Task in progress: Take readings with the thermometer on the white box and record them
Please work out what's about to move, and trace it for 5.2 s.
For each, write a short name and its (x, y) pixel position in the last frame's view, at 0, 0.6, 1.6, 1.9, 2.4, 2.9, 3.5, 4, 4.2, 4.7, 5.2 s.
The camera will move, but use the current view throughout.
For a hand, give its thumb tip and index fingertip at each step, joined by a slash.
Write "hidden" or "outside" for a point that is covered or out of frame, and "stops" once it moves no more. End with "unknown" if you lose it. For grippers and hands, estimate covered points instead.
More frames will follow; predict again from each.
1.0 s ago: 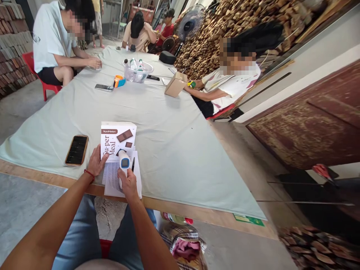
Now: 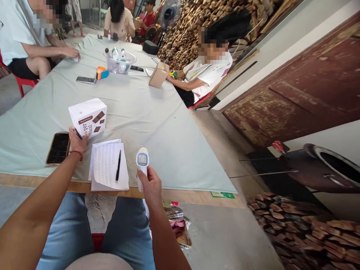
white and blue infrared thermometer: (142, 161) (140, 153) (141, 159) stops
black pen: (118, 166) (118, 166) (117, 172) (122, 172) (122, 172) (124, 172) (126, 171) (128, 171) stops
left hand: (90, 137)/(77, 129) (107, 182)/(108, 166) (108, 183)/(113, 170) stops
right hand: (138, 170)/(139, 164) (139, 159)/(144, 152) (121, 166)/(117, 162) (120, 169)/(119, 169) stops

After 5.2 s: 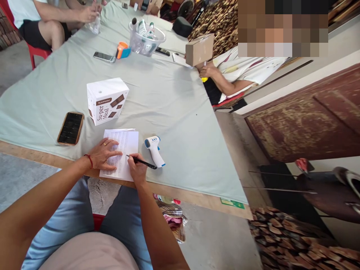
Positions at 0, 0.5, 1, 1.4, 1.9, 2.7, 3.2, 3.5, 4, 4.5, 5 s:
white Super Meal box: (107, 101) (107, 101) (105, 100) (110, 120) (110, 122) (110, 123) (109, 123) (109, 122) (108, 122) (101, 96) (106, 98)
white and blue infrared thermometer: (154, 150) (154, 150) (151, 144) (149, 137) (121, 128) (120, 129) (120, 130) (123, 131) (151, 152) (166, 159) (151, 148)
black pen: (142, 161) (133, 155) (130, 152) stops
left hand: (115, 169)/(121, 155) (115, 165)/(117, 154) (104, 114)/(93, 102) (100, 123)/(99, 120) (99, 128)/(99, 126) (98, 128)/(98, 125) (98, 128)/(98, 124) (98, 129)/(98, 123) (102, 133)/(96, 122) (102, 111)/(90, 101) (118, 161)/(120, 152)
right hand: (131, 157)/(129, 158) (139, 153)/(131, 142) (148, 152)/(155, 147) (140, 146)/(137, 146) (116, 136)/(116, 144) (116, 137)/(115, 145) (116, 138)/(116, 146) (118, 141)/(117, 149) (145, 161)/(143, 159) (159, 166)/(157, 160) (149, 154)/(155, 149)

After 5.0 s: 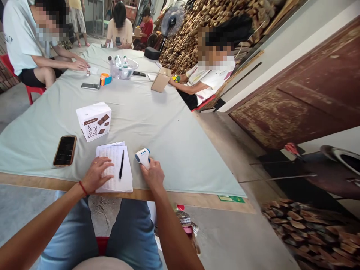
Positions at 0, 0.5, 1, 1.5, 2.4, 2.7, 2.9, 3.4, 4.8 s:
black pen: (121, 165) (122, 165) (130, 170) (131, 164) (131, 167) stops
left hand: (113, 175)/(114, 166) (114, 194)/(116, 181) (116, 190)/(118, 179) (115, 189)/(118, 179) stops
right hand: (142, 165)/(148, 159) (122, 163)/(122, 157) (129, 162)/(125, 161) (122, 164)/(121, 164) (121, 167)/(121, 169) stops

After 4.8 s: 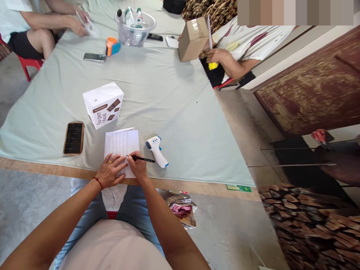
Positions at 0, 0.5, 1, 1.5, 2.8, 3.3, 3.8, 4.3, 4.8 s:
white Super Meal box: (103, 104) (103, 104) (103, 104) (103, 104) (103, 104) (101, 102) (111, 122) (113, 124) (114, 125)
white and blue infrared thermometer: (156, 150) (156, 150) (156, 150) (156, 150) (156, 150) (156, 150) (156, 150) (153, 144) (127, 149)
left hand: (124, 175)/(128, 165) (124, 175)/(128, 165) (124, 175)/(128, 165) (124, 175)/(128, 165) (121, 172)/(123, 166) (103, 118)/(92, 108) (106, 134)/(103, 127) (105, 136)/(103, 129) (105, 137)/(103, 130)
right hand: (130, 156)/(130, 159) (131, 156)/(131, 159) (131, 156)/(131, 158) (132, 156)/(131, 159) (141, 152)/(131, 145) (132, 155)/(131, 145) (131, 154)/(130, 144) (147, 151)/(153, 142) (124, 156)/(124, 160)

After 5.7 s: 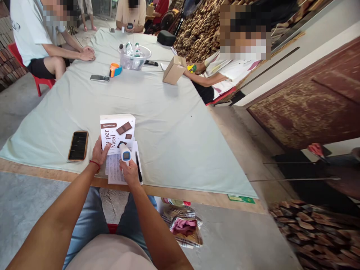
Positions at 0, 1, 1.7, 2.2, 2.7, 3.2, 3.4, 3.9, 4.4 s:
white and blue infrared thermometer: (125, 155) (147, 155) (158, 155) (162, 162) stops
black pen: (138, 167) (138, 167) (138, 167) (140, 159) (148, 172) (151, 166) (143, 164) stops
left hand: (109, 143)/(108, 138) (110, 143)/(107, 136) (110, 143)/(107, 136) (110, 144)/(107, 137) (108, 143)/(103, 135) (125, 170)/(126, 167) (127, 173)/(129, 169) (125, 176)/(129, 168) (124, 176)/(130, 167)
right hand: (120, 160)/(121, 165) (141, 161)/(141, 162) (155, 162)/(161, 157) (139, 160)/(137, 155) (147, 170)/(148, 160) (137, 161)/(135, 160) (133, 161)/(132, 161) stops

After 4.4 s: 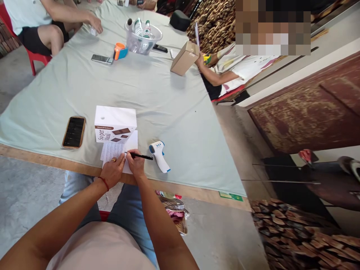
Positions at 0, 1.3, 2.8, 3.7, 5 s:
white and blue infrared thermometer: (159, 155) (159, 155) (159, 155) (154, 144) (124, 124)
black pen: (140, 155) (141, 155) (145, 161) (139, 153) (139, 153)
left hand: (120, 166)/(126, 158) (120, 166)/(125, 157) (121, 167)/(125, 161) (105, 130)/(102, 124) (102, 128)/(102, 125)
right hand: (129, 153)/(127, 154) (130, 153)/(128, 154) (138, 151)/(135, 147) (148, 149)/(148, 148) (117, 129)/(119, 137)

